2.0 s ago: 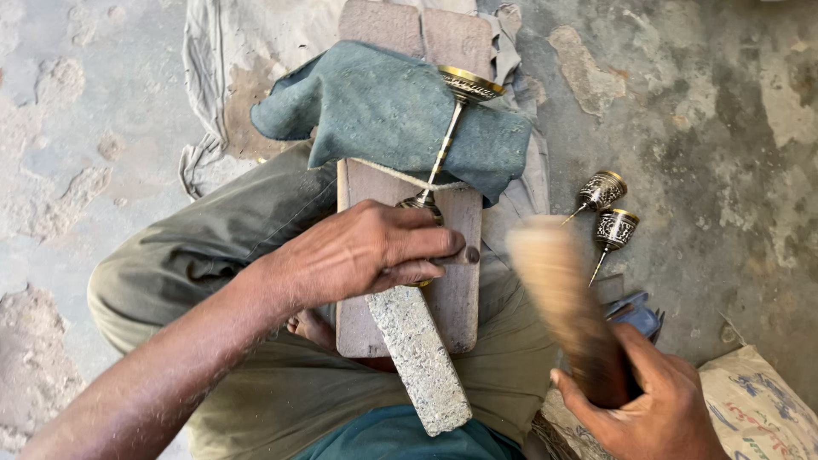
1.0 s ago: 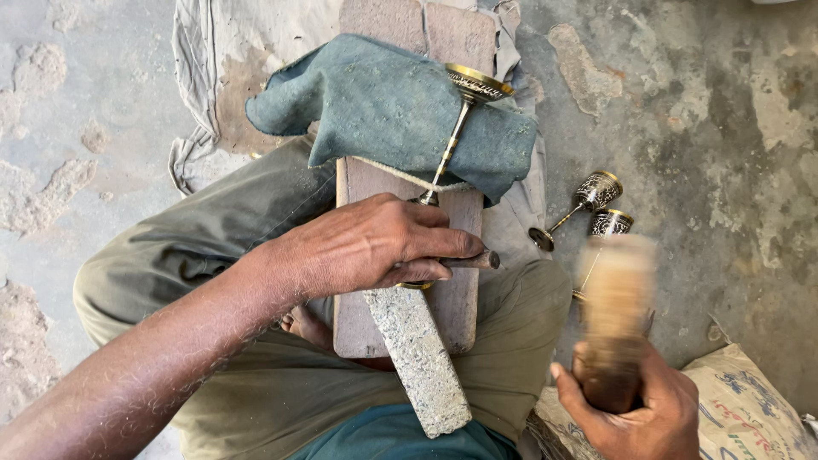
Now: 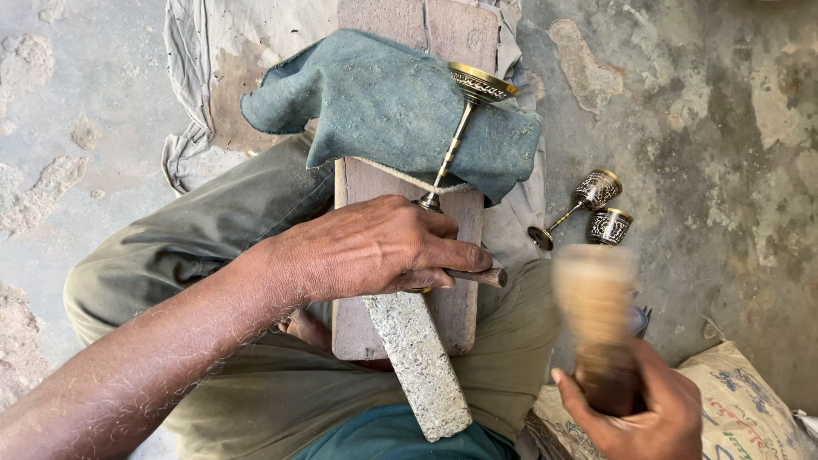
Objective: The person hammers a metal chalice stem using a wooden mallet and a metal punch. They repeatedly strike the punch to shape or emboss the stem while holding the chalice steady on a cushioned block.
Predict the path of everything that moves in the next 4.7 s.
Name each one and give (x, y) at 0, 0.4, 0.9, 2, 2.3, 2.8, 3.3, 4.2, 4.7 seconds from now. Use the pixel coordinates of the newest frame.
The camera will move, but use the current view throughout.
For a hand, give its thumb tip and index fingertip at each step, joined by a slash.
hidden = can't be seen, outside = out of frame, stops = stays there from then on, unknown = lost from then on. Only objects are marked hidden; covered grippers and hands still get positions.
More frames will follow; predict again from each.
wooden mallet stick: (599, 327) (586, 327) (713, 384) (585, 327) (605, 310) (648, 273) (714, 216) (585, 148) (532, 176)
small metal punch: (473, 275) (475, 277) (477, 272) (243, 291) (183, 296) (345, 221) (407, 189) (421, 195) (421, 188)
left hand: (451, 293)/(499, 263) (455, 297)/(505, 266) (452, 292)/(497, 263) (214, 284)/(213, 252) (226, 279)/(221, 249) (367, 251)/(351, 230) (426, 224)/(393, 205) (431, 224)/(418, 192) (430, 218)/(418, 190)
right hand: (573, 378)/(606, 338) (568, 376)/(600, 336) (589, 370)/(627, 357) (506, 369)/(514, 342) (513, 350)/(518, 317) (532, 350)/(533, 301) (625, 315)/(658, 251) (643, 222)/(676, 154) (613, 252)/(618, 195)

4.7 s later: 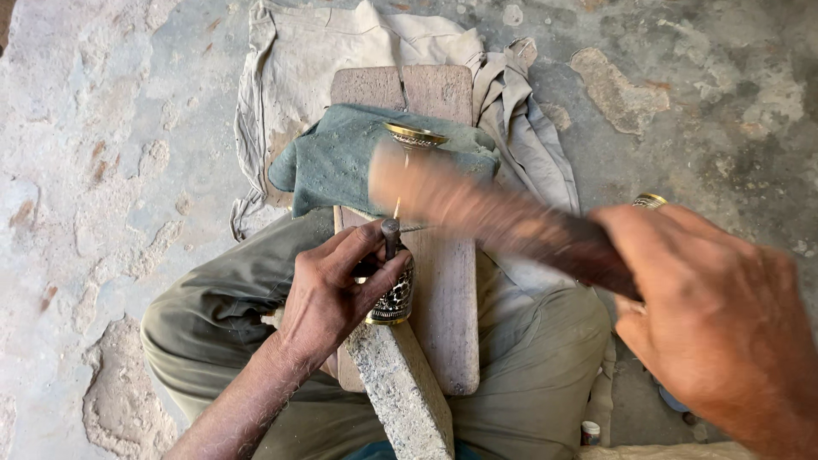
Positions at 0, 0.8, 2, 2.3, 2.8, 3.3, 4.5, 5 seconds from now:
wooden mallet stick: (509, 220) (512, 210) (653, 351) (553, 355) (627, 346) (558, 236) (428, 250) (404, 229)
small metal punch: (391, 241) (395, 248) (463, 269) (454, 269) (373, 274) (350, 268) (372, 275) (373, 270)
left hand: (402, 267)/(388, 244) (404, 271)/(398, 237) (451, 284)/(492, 260) (445, 271)/(476, 258) (375, 303)/(378, 261) (376, 284)/(351, 276) (388, 286)/(364, 264) (390, 287)/(371, 269)
right hand: (614, 295)/(607, 231) (606, 287)/(609, 231) (562, 356)/(582, 352) (525, 388)/(538, 369) (576, 395)/(598, 350) (571, 332)/(603, 269) (543, 298)/(501, 218) (522, 277)/(469, 196)

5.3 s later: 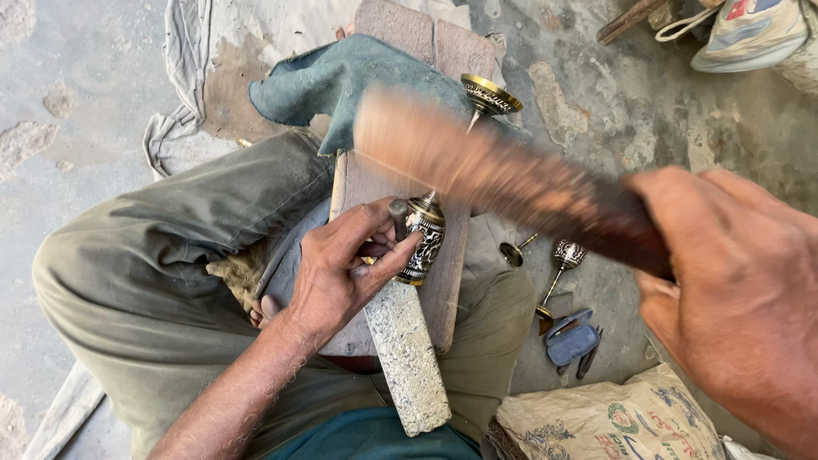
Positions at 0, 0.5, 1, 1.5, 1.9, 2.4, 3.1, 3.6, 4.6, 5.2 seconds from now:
wooden mallet stick: (518, 181) (518, 213) (544, 175) (497, 194) (380, 160) (755, 243) (550, 252) (622, 222) (561, 262) (715, 257)
small metal punch: (400, 222) (400, 227) (404, 225) (365, 227) (381, 234) (429, 218) (434, 232) (444, 229) (443, 241) (449, 240)
left hand: (412, 247)/(392, 227) (409, 247)/(400, 212) (411, 250)/(404, 212) (402, 240)/(373, 229) (406, 245)/(379, 240) (428, 254)/(434, 205) (434, 258)/(451, 212) (434, 257)/(456, 208) (435, 264)/(458, 225) (436, 265)/(460, 223)
right hand: (642, 263)/(634, 192) (648, 277)/(632, 198) (641, 275)/(637, 199) (653, 251)/(629, 167) (606, 219)/(574, 129) (687, 288)/(736, 195) (617, 297)/(616, 262) (614, 270)/(641, 239) (608, 290)/(608, 258) (619, 302)/(628, 296)

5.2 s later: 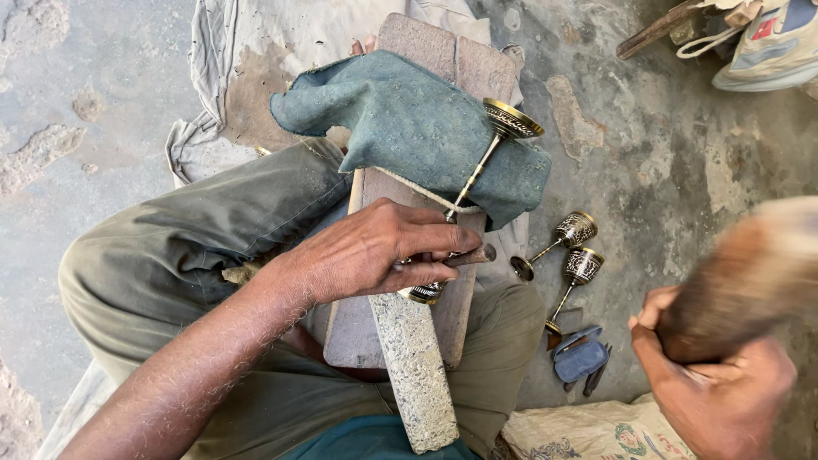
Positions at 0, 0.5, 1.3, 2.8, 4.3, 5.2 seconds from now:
wooden mallet stick: (741, 281) (576, 311) (739, 285) (557, 245) (671, 191) (614, 197)
small metal punch: (467, 257) (475, 274) (428, 220) (434, 234) (443, 238) (422, 211)
left hand: (453, 282)/(477, 240) (460, 295)/(491, 267) (435, 254)/(416, 227) (439, 260)/(441, 219) (439, 266)/(441, 234) (438, 245)/(408, 224)
right hand: (638, 322)/(647, 317) (587, 329)/(604, 311) (621, 324)/(650, 267) (630, 302)/(631, 250) (639, 289)/(671, 259) (651, 283)/(666, 234)

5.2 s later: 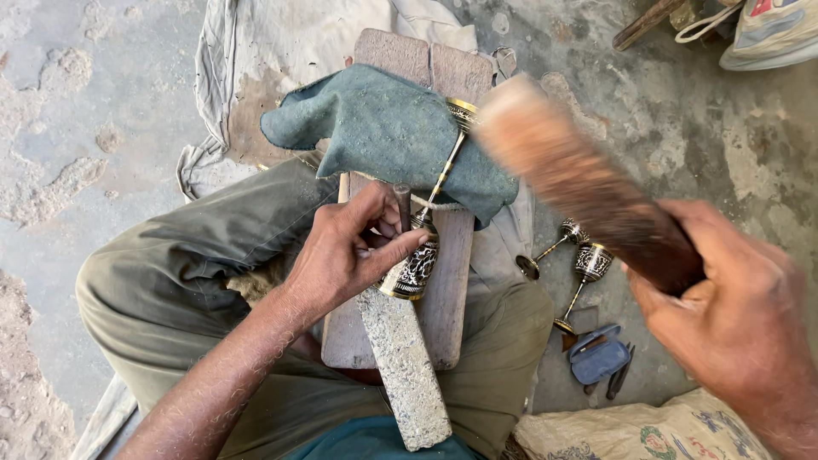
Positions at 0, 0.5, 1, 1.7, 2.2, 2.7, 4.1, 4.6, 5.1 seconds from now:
wooden mallet stick: (591, 185) (540, 211) (542, 195) (573, 173) (546, 215) (592, 167) (573, 277) (704, 215) (537, 153)
small metal punch: (404, 211) (412, 218) (416, 213) (421, 216) (420, 224) (430, 221) (432, 244) (373, 179) (379, 203)
left hand: (421, 243)/(392, 224) (421, 245)/(412, 202) (424, 244)/(420, 196) (425, 247)/(423, 205) (425, 248)/(419, 215) (428, 253)/(424, 218) (423, 271)/(449, 229) (393, 219)/(384, 180) (409, 227)/(376, 216)
right hand: (634, 268)/(645, 218) (632, 251)/(631, 204) (628, 256)/(633, 209) (605, 263)/(619, 210) (624, 274)/(627, 229) (630, 278)/(641, 232) (602, 326)/(630, 293) (613, 304)/(627, 282) (633, 219)/(615, 132)

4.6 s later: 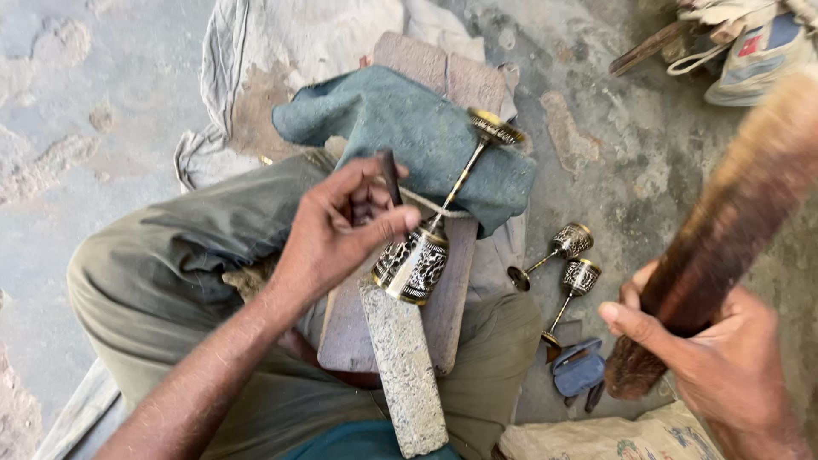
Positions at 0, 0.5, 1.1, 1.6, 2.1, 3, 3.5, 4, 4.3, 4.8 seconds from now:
wooden mallet stick: (709, 236) (564, 168) (532, 139) (541, 144) (533, 191) (746, 141) (685, 212) (559, 272) (606, 265) (648, 267)
small metal punch: (391, 181) (394, 206) (412, 204) (415, 201) (415, 205) (417, 207) (461, 223) (485, 241) stops
left hand: (409, 222)/(401, 183) (422, 232)/(391, 218) (425, 235)/(408, 203) (424, 233)/(411, 197) (424, 234)/(413, 193) (427, 238)/(413, 208) (452, 255)/(467, 211) (467, 267)/(498, 229) (460, 267)/(491, 227) (461, 264)/(493, 222)
right hand: (618, 317)/(632, 296) (653, 237)/(644, 153) (616, 198)/(606, 129) (619, 211)/(600, 148) (614, 242)/(589, 159) (650, 187)/(662, 161) (603, 288)/(625, 236) (556, 329)/(566, 301) (567, 321)/(579, 288) (585, 307)/(604, 279)

